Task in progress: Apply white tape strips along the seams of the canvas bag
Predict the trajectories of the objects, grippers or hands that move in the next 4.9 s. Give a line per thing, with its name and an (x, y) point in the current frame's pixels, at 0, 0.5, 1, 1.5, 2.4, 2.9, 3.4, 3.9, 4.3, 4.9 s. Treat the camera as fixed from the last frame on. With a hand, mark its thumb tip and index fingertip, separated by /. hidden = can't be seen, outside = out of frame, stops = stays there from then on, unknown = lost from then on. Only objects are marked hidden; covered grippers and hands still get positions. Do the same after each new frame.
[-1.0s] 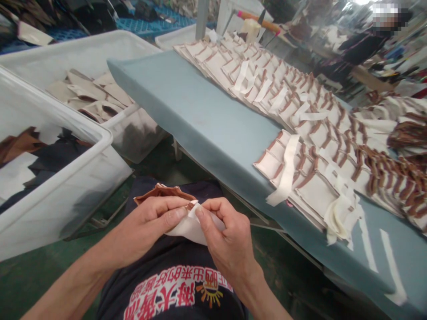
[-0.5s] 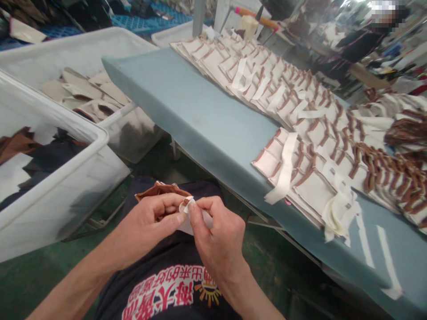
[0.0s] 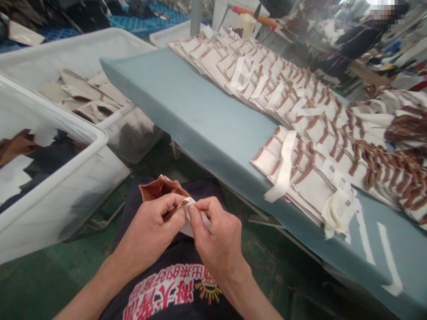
cream canvas bag with brown lining: (175, 203) (178, 205) (177, 202) (207, 237) (204, 250) (200, 254) (197, 262) (202, 258) (210, 261) (204, 258)
left hand: (186, 208)/(190, 216) (185, 211)/(191, 219) (191, 210)/(198, 217) (200, 209)/(203, 223) (182, 215)/(200, 219) (173, 212)/(195, 206) (185, 215)/(167, 246) (196, 226)/(181, 244) (211, 239)/(179, 248) (201, 239)/(161, 248)
right hand: (193, 205)/(192, 214) (189, 209)/(196, 218) (194, 205)/(199, 215) (205, 203)/(203, 190) (194, 218)/(203, 218) (191, 206)/(196, 219) (213, 233)/(215, 240) (211, 231)/(212, 242) (203, 234)/(211, 244) (202, 233)/(206, 245)

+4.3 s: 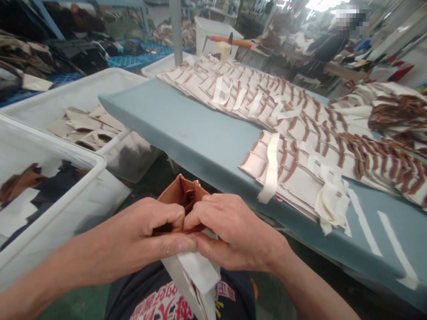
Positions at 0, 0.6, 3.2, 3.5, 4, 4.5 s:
cream canvas bag with brown lining: (190, 260) (186, 259) (201, 243) (207, 249) (195, 247) (182, 253)
left hand: (193, 240)/(165, 252) (183, 241)/(150, 254) (147, 189)/(150, 204) (189, 211)/(191, 218) (188, 207)/(184, 227) (177, 195)/(185, 209)
right hand: (182, 235)/(190, 244) (184, 235)/(189, 246) (212, 201)/(230, 212) (207, 208)/(222, 219) (201, 209)/(215, 215) (190, 202)/(201, 211)

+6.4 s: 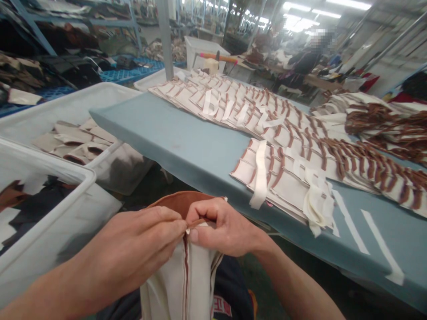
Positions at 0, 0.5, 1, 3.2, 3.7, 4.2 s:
cream canvas bag with brown lining: (183, 267) (178, 270) (180, 270) (175, 274) (170, 279) (173, 277)
right hand: (182, 243)/(197, 236) (180, 232)/(196, 233) (184, 226)/(183, 233) (187, 235)/(191, 243) (189, 239)/(183, 252) (174, 235)/(183, 247)

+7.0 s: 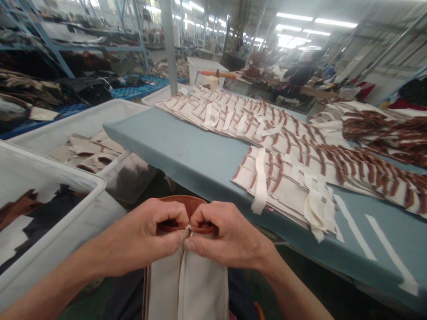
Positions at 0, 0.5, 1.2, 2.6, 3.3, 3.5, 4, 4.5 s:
cream canvas bag with brown lining: (188, 271) (187, 273) (186, 270) (180, 269) (180, 271) (179, 271) (178, 273) (174, 272)
left hand: (181, 230)/(171, 243) (173, 230)/(177, 241) (176, 227)/(174, 240) (178, 225)/(160, 241) (169, 228)/(159, 245) (168, 230)/(159, 245) (164, 230)/(158, 242) (171, 230)/(159, 246)
right hand: (179, 245)/(199, 239) (194, 237)/(201, 240) (182, 238)/(194, 234) (178, 232)/(189, 235) (182, 233)/(188, 238) (181, 234)/(184, 238) (181, 232)/(181, 237) (177, 233)/(181, 238)

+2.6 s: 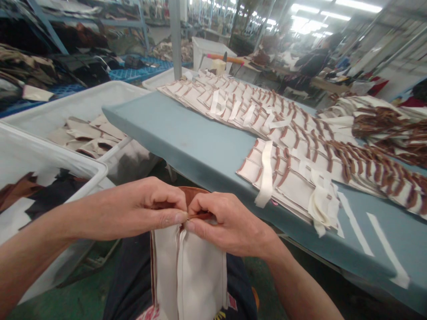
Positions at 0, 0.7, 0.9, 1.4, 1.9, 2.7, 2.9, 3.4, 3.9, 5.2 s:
cream canvas bag with brown lining: (189, 260) (189, 262) (188, 262) (187, 263) (183, 263) (179, 268) (182, 268) (187, 265) (190, 268) (191, 267)
left hand: (187, 216)/(168, 231) (176, 219)/(167, 235) (176, 220)/(167, 235) (172, 220)/(165, 232) (178, 220)/(166, 236) (174, 224)/(164, 243) (175, 223)/(165, 243) (177, 225)/(162, 246) (176, 237)/(169, 260) (189, 231)/(174, 248)
right hand: (186, 223)/(198, 226) (189, 224)/(197, 229) (189, 224)/(192, 229) (189, 223)/(189, 227) (185, 224)/(189, 229) (185, 235)/(190, 233) (185, 236)/(192, 236) (177, 225)/(201, 233) (177, 259)/(207, 244) (194, 241)/(209, 240)

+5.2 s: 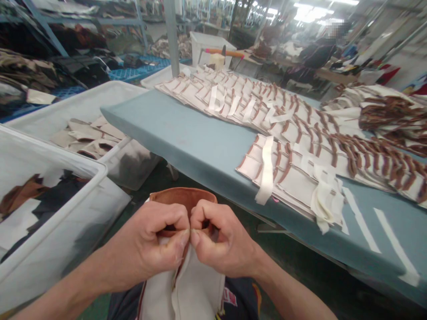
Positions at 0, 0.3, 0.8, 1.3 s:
cream canvas bag with brown lining: (183, 268) (191, 260) (172, 260) (189, 272)
left hand: (183, 231)/(167, 248) (188, 223)/(161, 243) (147, 216)/(125, 240) (197, 241)/(174, 242)
right hand: (187, 241)/(202, 240) (178, 238)/(199, 223) (204, 228)/(218, 232) (182, 241)/(202, 242)

